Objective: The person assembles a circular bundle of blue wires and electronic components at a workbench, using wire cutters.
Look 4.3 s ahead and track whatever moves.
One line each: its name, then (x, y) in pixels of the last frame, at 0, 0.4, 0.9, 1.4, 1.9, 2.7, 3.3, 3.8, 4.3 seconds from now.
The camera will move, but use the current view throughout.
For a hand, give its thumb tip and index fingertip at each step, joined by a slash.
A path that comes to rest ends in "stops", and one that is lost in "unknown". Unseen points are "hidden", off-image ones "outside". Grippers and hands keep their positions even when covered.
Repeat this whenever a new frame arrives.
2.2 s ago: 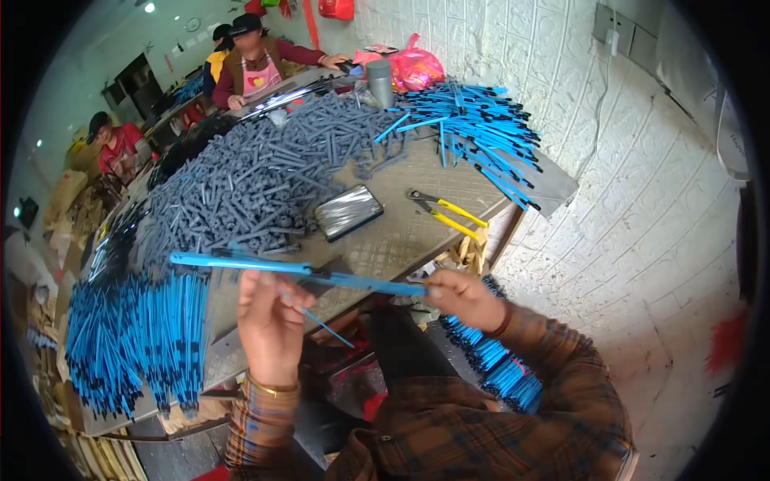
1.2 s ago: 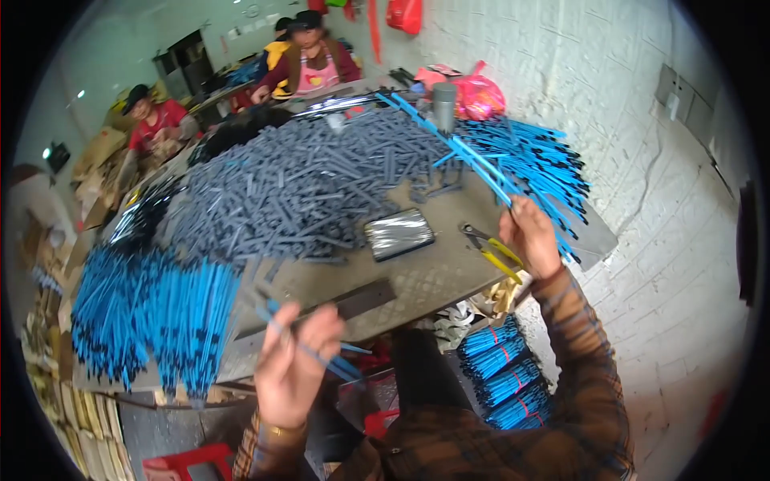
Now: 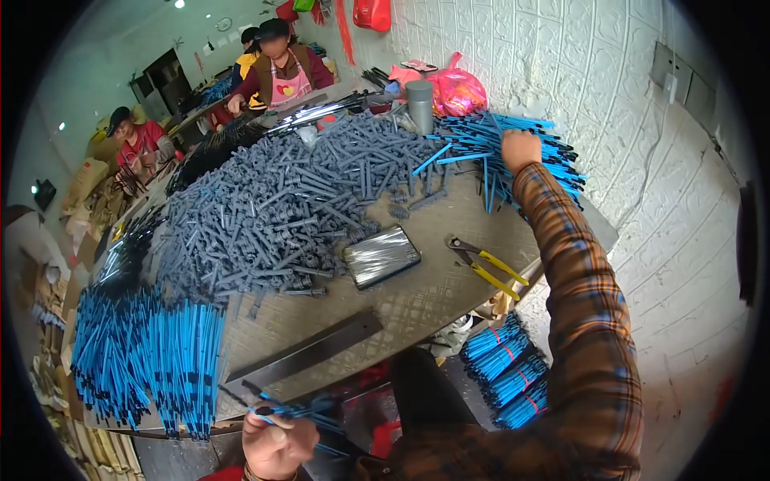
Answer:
bundle of blue umbrella ribs: (286, 411) (294, 403) (298, 394) (293, 432) (295, 438) (260, 378) (273, 404) (272, 441) (261, 428)
blue folding rib with black joints: (499, 132) (476, 132) (330, 377) hidden hidden hidden hidden hidden hidden
blue folding rib with black joints: hidden hidden hidden hidden (472, 188) (346, 276) (331, 369) hidden hidden
left hand: (266, 433)/(277, 419) (292, 414)/(301, 368) (249, 386)/(250, 377) (259, 446)/(282, 445) (300, 452)/(312, 421) (243, 363)/(250, 346) (260, 381)/(250, 373) (256, 445)/(256, 424) (278, 425)/(263, 409)
right hand: (509, 141)/(509, 133) (536, 181)/(530, 177) (463, 303)/(455, 282) (519, 158)/(521, 155) (498, 206)/(501, 202) (461, 301)/(458, 292) (448, 361)/(439, 366) (480, 216)/(487, 210) (493, 208)/(495, 201)

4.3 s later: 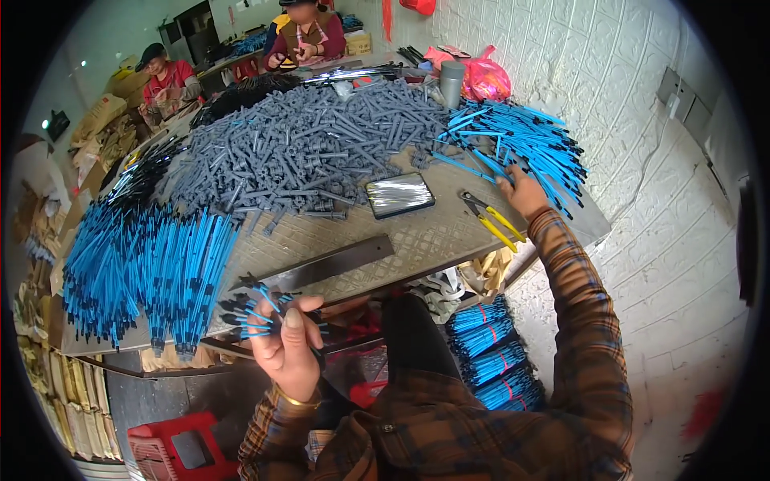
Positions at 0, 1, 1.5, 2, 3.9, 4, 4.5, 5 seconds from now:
bundle of blue umbrella ribs: (274, 315) (308, 335) (299, 314) (282, 300) (260, 298) (270, 298) (304, 323) (293, 321)
blue folding rib with black joints: hidden (493, 158) (445, 126) (324, 271) hidden hidden hidden hidden
blue folding rib with black joints: hidden (413, 181) (413, 181) (413, 181) (374, 212) (344, 262) hidden hidden
left hand: (293, 313)/(281, 295) (324, 337)/(336, 315) (292, 299)/(302, 276) (273, 286)/(267, 272) (250, 283)/(254, 257) (268, 287)/(270, 261) (279, 342)/(285, 322) (300, 335)/(306, 329)
right hand: (507, 179)/(510, 174) (506, 172)/(516, 185) (489, 178)/(497, 190) (406, 334)/(413, 324) (463, 254)/(457, 263) (440, 291)/(431, 301) (461, 207)/(462, 198) (548, 156)/(547, 154)

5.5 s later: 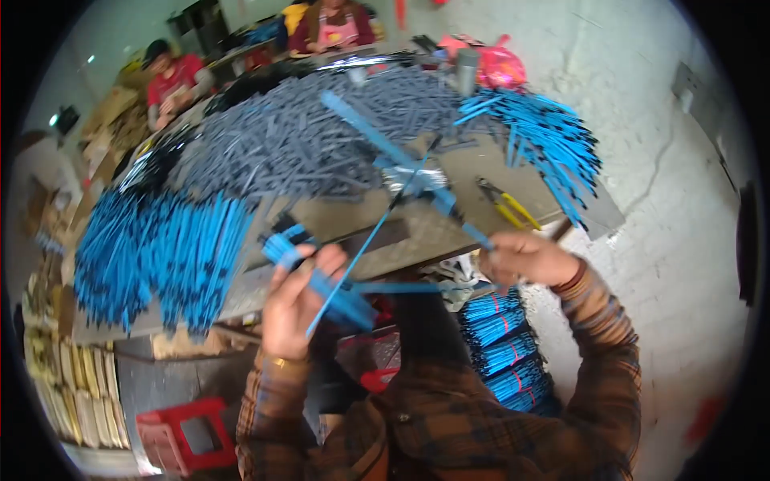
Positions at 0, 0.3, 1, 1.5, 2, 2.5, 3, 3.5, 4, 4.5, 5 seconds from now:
bundle of blue umbrella ribs: (315, 274) (312, 302) (307, 301) (270, 333) (264, 405) (256, 413) (259, 422) (302, 294) (316, 302) (307, 282) (305, 281)
blue folding rib with black joints: (409, 174) (323, 265) (316, 267) hidden hidden hidden hidden hidden hidden hidden hidden
thin silver wire: hidden hidden hidden hidden hidden hidden hidden hidden (413, 177) (360, 225) (321, 255)
left hand: (303, 267)/(313, 247) (314, 299)/(318, 280) (288, 291)/(288, 277) (262, 358)/(273, 342) (266, 364)/(291, 389) (194, 395)/(219, 431) (268, 391)/(305, 420) (315, 333)/(325, 311) (334, 333)/(337, 309) (322, 293)/(325, 278) (320, 292)/(322, 278)
right hand: (490, 259)/(487, 270) (396, 323)/(387, 326) (384, 337)/(374, 313) (393, 368)/(373, 350) (335, 409)/(274, 336) (347, 397)/(304, 340) (356, 410)/(306, 378) (340, 204)/(336, 210) (420, 176)/(423, 172) (373, 222)/(371, 218) (353, 253)/(337, 245)

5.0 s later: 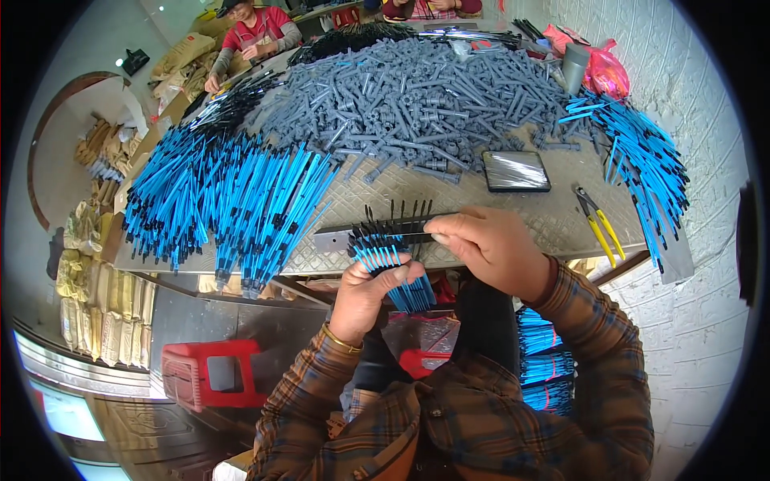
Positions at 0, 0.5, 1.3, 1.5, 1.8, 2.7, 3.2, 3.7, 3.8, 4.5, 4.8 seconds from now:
bundle of blue umbrella ribs: (387, 255) (391, 258) (394, 261) (395, 264) (395, 265) (398, 268) (397, 266) (388, 263) stops
thin silver wire: (415, 233) (412, 240) (404, 250) (405, 253) (401, 256) (394, 262) (381, 259) (373, 254) (374, 253) (376, 252) (380, 252)
left hand: (401, 270)/(406, 256) (404, 275)/(409, 261) (412, 280)/(417, 267) (411, 281)/(417, 266) (412, 283)/(419, 268) (418, 289)/(427, 273) (411, 284)/(419, 272) (400, 277)/(411, 270) stops
right hand: (451, 239)/(435, 227) (451, 242)/(436, 231) (448, 257)/(430, 246) (445, 258)/(428, 247) (444, 262)/(425, 251) (428, 264)/(416, 253) (415, 266)/(407, 246) (514, 170)/(517, 167) (514, 168)/(517, 164) (510, 165)/(513, 160) (503, 165)/(505, 161)

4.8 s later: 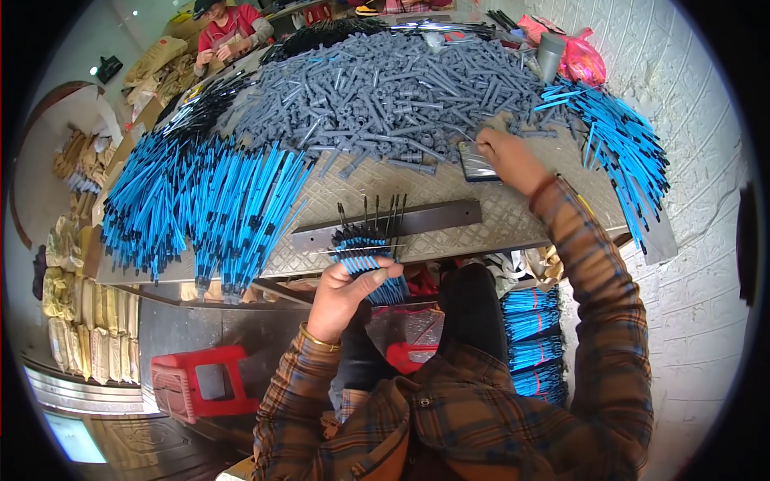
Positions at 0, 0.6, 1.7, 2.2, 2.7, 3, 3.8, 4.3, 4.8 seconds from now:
thin silver wire: (359, 249) (361, 257) (374, 273) (377, 279) (383, 281) (367, 272) (364, 259) (372, 276) (369, 257)
thin silver wire: (469, 139) (394, 237) (379, 244) (370, 250) (369, 250) hidden hidden hidden (370, 235)
left hand: (381, 275)/(389, 261) (382, 277)/(390, 266) (393, 287)/(403, 276) (392, 293)/(403, 281) (394, 296)/(405, 282) (390, 294)/(402, 282) (378, 284)/(380, 270) (388, 294)/(393, 279) (392, 283)/(397, 272)
right hand: (478, 155)/(479, 150) (421, 245)/(401, 234) (401, 255)/(379, 236) (393, 262)/(371, 244) (389, 259)/(367, 242) (382, 252)/(362, 238) (379, 245)/(358, 237) (367, 254)/(355, 242) (399, 235)/(406, 229)

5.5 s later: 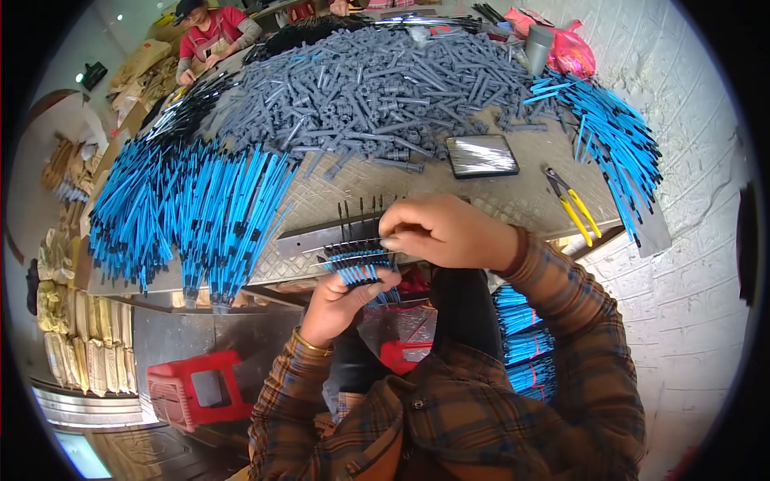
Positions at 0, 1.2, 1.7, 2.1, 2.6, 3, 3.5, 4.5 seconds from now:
bundle of blue umbrella ribs: (361, 265) (366, 264) (367, 263) (370, 265) (369, 264) (365, 262) (352, 257) (341, 262)
thin silver wire: (357, 257) (357, 256) (363, 257) (370, 259) (369, 259) (365, 262) (351, 253) (336, 257)
thin silver wire: (359, 242) (350, 239) (356, 238) (356, 238) (356, 238) (352, 237) (339, 229) (329, 236)
thin silver wire: hidden hidden (466, 158) (415, 195) (399, 195) (380, 197) (358, 201) (336, 207)
left hand: (379, 288)/(392, 272) (371, 283)/(383, 268) (380, 285)/(389, 269) (385, 286)/(395, 271) (385, 287)/(394, 271) (382, 286)/(394, 271) (362, 283)/(378, 271) (345, 290)/(364, 283)
right hand: (402, 244)/(398, 235) (492, 150)/(489, 148) (475, 169)/(476, 166) (431, 203)/(427, 199) (417, 201)/(410, 196) (392, 200)/(391, 199) (368, 204)/(366, 199) (345, 211)/(340, 205)

